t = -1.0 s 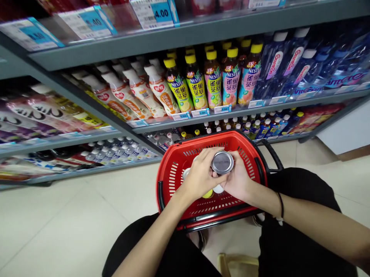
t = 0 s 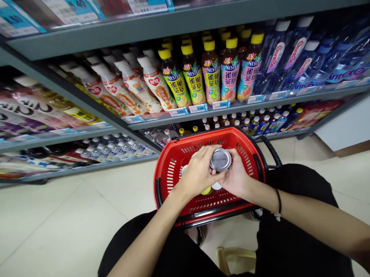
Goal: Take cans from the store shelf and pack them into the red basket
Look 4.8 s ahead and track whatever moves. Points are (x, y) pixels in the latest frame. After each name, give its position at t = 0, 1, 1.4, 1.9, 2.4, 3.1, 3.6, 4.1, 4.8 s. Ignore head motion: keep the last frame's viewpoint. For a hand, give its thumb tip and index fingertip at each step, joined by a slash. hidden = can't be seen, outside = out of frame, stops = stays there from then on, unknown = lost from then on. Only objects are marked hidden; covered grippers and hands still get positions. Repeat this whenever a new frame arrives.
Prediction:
green can with white lid: (220, 160) (221, 160) (221, 160) (220, 159) (214, 157) (207, 155) (207, 155) (209, 155) (212, 161)
left hand: (224, 171)/(222, 148) (223, 171)/(222, 149) (223, 171)/(221, 149) (223, 170)/(220, 149) (199, 138)/(206, 143) (203, 143)/(204, 137) (202, 143)/(205, 135) (206, 146)/(206, 134) (205, 142)/(207, 143)
right hand: (224, 149)/(217, 153) (224, 150)/(216, 153) (223, 150)/(217, 153) (223, 150)/(217, 154) (218, 148)/(205, 158) (217, 144)/(201, 147) (219, 141)/(203, 144) (220, 139)/(202, 143) (208, 155)/(199, 165)

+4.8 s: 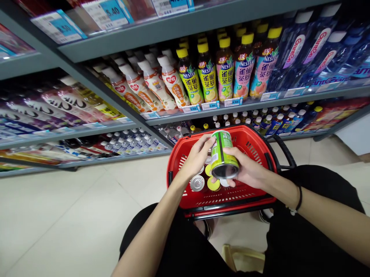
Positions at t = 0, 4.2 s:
green can with white lid: (223, 155) (239, 182)
left hand: (217, 137)/(219, 138) (214, 159)/(212, 151)

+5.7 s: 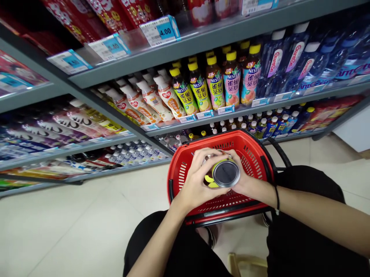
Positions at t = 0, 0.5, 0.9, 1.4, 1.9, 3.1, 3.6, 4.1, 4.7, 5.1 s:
green can with white lid: (224, 172) (213, 156) (208, 149) (218, 156) (224, 164) (245, 182) (234, 183) (236, 186) (237, 184) (234, 183)
left hand: (227, 185)/(228, 157) (212, 173)/(205, 142) (211, 167)/(201, 145) (222, 174)/(215, 159) (234, 180)/(225, 161) (254, 193)/(249, 175) (231, 187)/(229, 179) unknown
right hand: (227, 142)/(219, 155) (230, 147)/(217, 153) (243, 126)/(224, 131) (234, 133)/(224, 136) (222, 156)/(218, 138) (232, 180)/(248, 171) (239, 183)/(238, 169) (241, 190)/(237, 176) (243, 188)/(235, 177) (237, 189)/(233, 178)

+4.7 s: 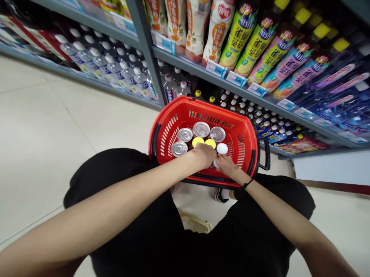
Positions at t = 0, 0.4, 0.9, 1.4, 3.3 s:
left hand: (210, 161)/(207, 159) (206, 156)/(205, 153) (206, 156)/(205, 154) (208, 159)/(207, 155) (203, 162)/(199, 158)
right hand: (217, 169)/(215, 158) (213, 168)/(213, 157) (211, 168)/(213, 158) (212, 167)/(214, 156) (228, 143)/(227, 146)

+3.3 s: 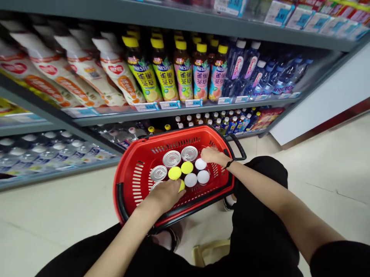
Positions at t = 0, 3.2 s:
left hand: (182, 191)/(178, 188) (174, 163)/(174, 157)
right hand: (202, 155)/(204, 157) outside

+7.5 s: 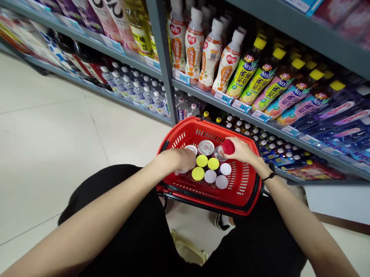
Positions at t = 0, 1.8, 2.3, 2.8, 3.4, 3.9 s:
red can with red lid: hidden outside outside outside (236, 157) (230, 154)
right hand: (224, 156)/(226, 139) outside unknown

